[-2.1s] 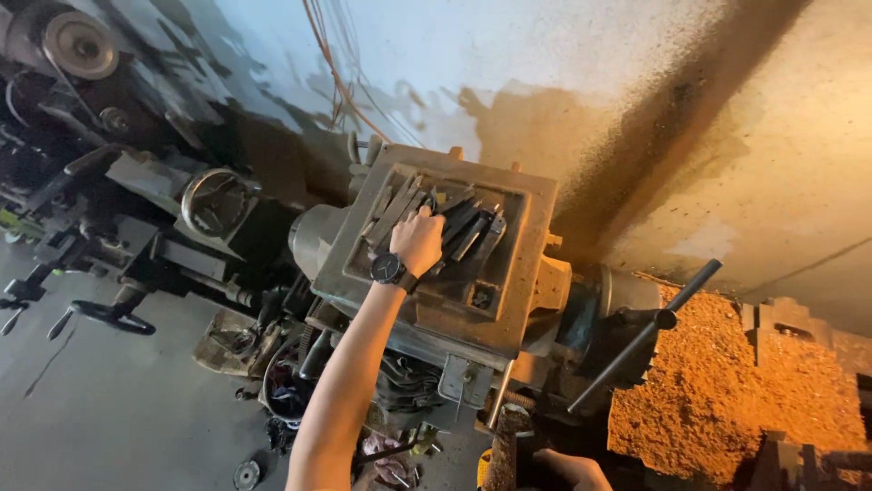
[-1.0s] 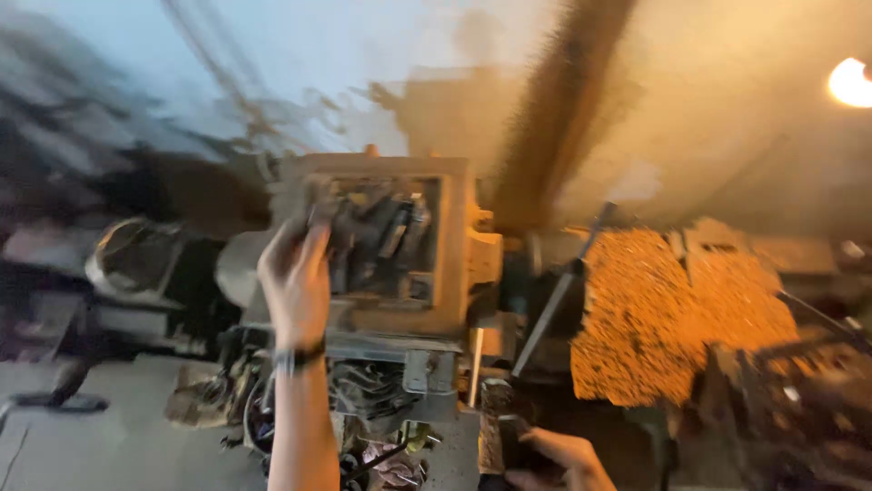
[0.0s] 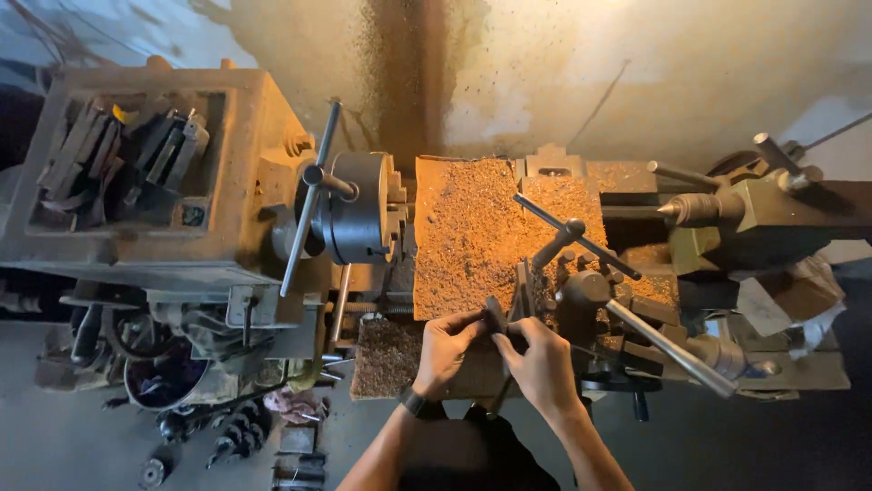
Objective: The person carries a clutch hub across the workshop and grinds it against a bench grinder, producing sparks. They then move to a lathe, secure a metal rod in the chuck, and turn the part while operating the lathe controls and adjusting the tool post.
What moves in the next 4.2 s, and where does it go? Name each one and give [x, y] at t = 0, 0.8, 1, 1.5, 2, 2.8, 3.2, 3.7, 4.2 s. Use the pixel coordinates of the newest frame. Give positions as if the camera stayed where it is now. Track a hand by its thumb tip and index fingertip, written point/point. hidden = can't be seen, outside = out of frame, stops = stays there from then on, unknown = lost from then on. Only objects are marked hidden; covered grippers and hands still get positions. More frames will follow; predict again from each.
dark steel lathe cutting tool: [495, 318] [501, 278] [521, 280] [533, 285] stops
flat steel shim: [510, 331] [502, 313] hidden hidden hidden hidden hidden hidden hidden
dark T-handle tool post wrench: [572, 230] [572, 230] [572, 230] [572, 230] [574, 248] [572, 272] [590, 264] [587, 263] [561, 246]
left hand: [481, 326]/[484, 311] [500, 269]/[503, 267] [524, 264]/[520, 258] [526, 270]/[522, 262] [526, 273]/[523, 263] [526, 270]/[524, 263] [518, 264]/[530, 272] [517, 260]/[536, 261] [519, 262]/[537, 260]
right hand: [498, 336]/[514, 333] [493, 325]/[506, 317] [514, 353]/[524, 342] [573, 282]/[585, 270] [539, 257]/[565, 214] [565, 302]/[555, 285] [603, 295]/[578, 240] [606, 296]/[600, 241] [544, 338]/[556, 310]

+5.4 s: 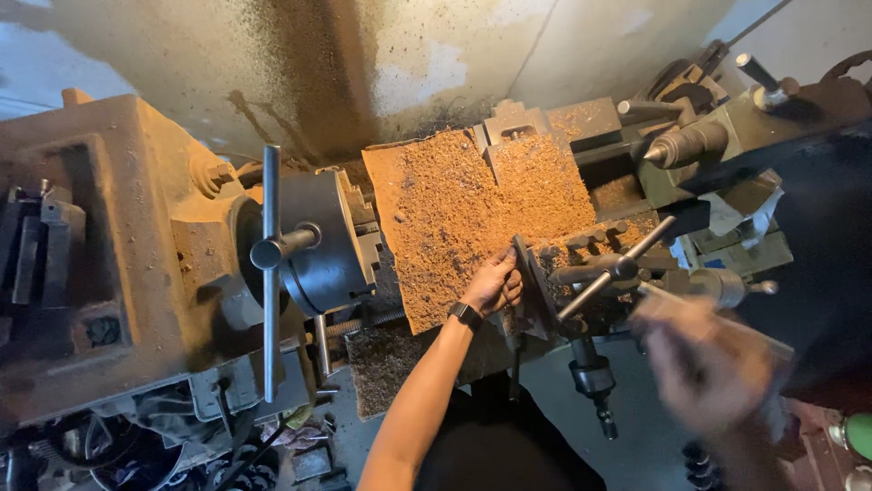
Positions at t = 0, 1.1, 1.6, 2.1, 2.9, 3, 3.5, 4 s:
dark T-handle tool post wrench: [621, 269] [614, 267] [629, 253] [621, 243] [601, 251] [602, 253] [598, 238] [658, 270]
left hand: [512, 250]/[531, 246] [513, 248]/[521, 251] [512, 252]/[528, 249] [513, 250]/[527, 250] [514, 249]/[528, 250] [514, 250]/[529, 247] [514, 243]/[524, 249] [509, 242]/[514, 253]
right hand: [644, 313]/[639, 299] [597, 279]/[591, 273] [640, 281]/[632, 262] [662, 236]/[624, 189] [649, 312]/[664, 260] [639, 291]/[649, 266] [585, 255]/[583, 288] [635, 288]/[636, 263]

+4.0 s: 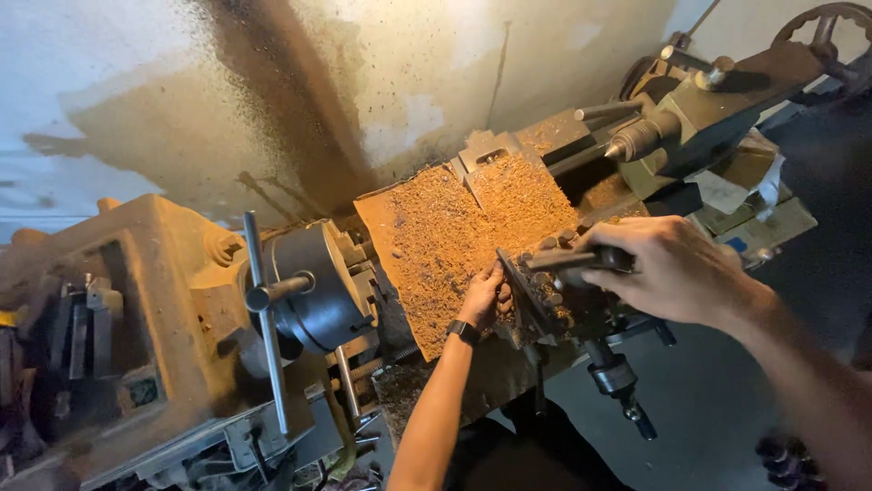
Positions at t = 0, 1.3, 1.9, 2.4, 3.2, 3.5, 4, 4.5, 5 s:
dark T-handle tool post wrench: [599, 258] [572, 254] [557, 227] [543, 225] [532, 236] [407, 417] [355, 368] [378, 366] [376, 366]
left hand: [498, 261]/[505, 271] [516, 254]/[519, 227] [476, 272]/[465, 251] [536, 241]/[517, 213] [535, 252]/[514, 250] [422, 413]/[417, 408] [361, 360]/[358, 373] [397, 377]/[386, 376] [536, 333]/[507, 303]
right hand: [591, 278]/[589, 256] [550, 290]/[553, 256] [549, 248]/[547, 237] [536, 257]/[526, 225] [645, 314]/[634, 304] [512, 382]/[506, 378] [467, 393]/[460, 383] [763, 375]/[770, 362] [734, 194]/[694, 155]

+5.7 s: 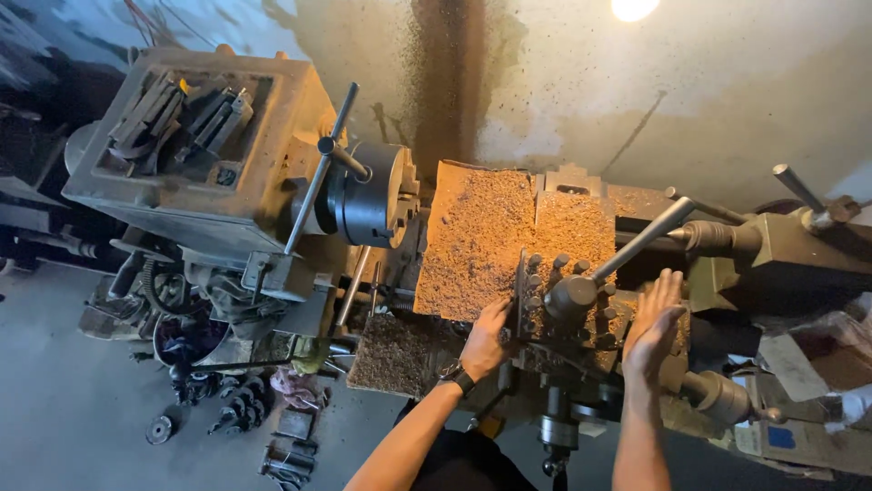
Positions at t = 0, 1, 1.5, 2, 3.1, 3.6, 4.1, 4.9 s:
tool post with long locking lever: [629, 250] [629, 250] [629, 250] [637, 339] [661, 340] [756, 312] stops
black carriage handwheel: [599, 412] [599, 412] [599, 412] [599, 412] [583, 420] [580, 429] [589, 432] [645, 438]
cross-slide crank with dial: [559, 435] [559, 435] [559, 435] [559, 435] [559, 435] [559, 435] [587, 441] [605, 438]
left hand: [501, 340]/[509, 305] [514, 339]/[509, 302] [514, 339]/[511, 304] [486, 340]/[484, 315] [637, 407]/[634, 370] [572, 463]/[581, 457] [592, 434]/[597, 417] [594, 437]/[603, 427]
right hand: [683, 312]/[681, 272] [689, 311]/[697, 272] [690, 273]/[701, 251] [627, 372]/[682, 385] [626, 448]/[625, 451] [607, 458]/[598, 462] [594, 466]/[588, 452] outside

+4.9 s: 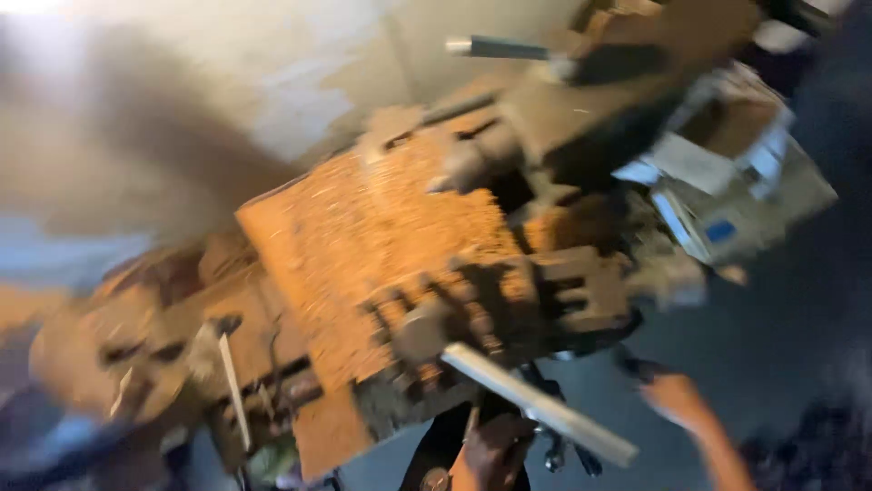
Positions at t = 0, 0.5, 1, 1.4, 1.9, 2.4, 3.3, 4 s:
left hand: [524, 444]/[525, 431] [427, 429]/[416, 415] outside outside outside outside outside outside

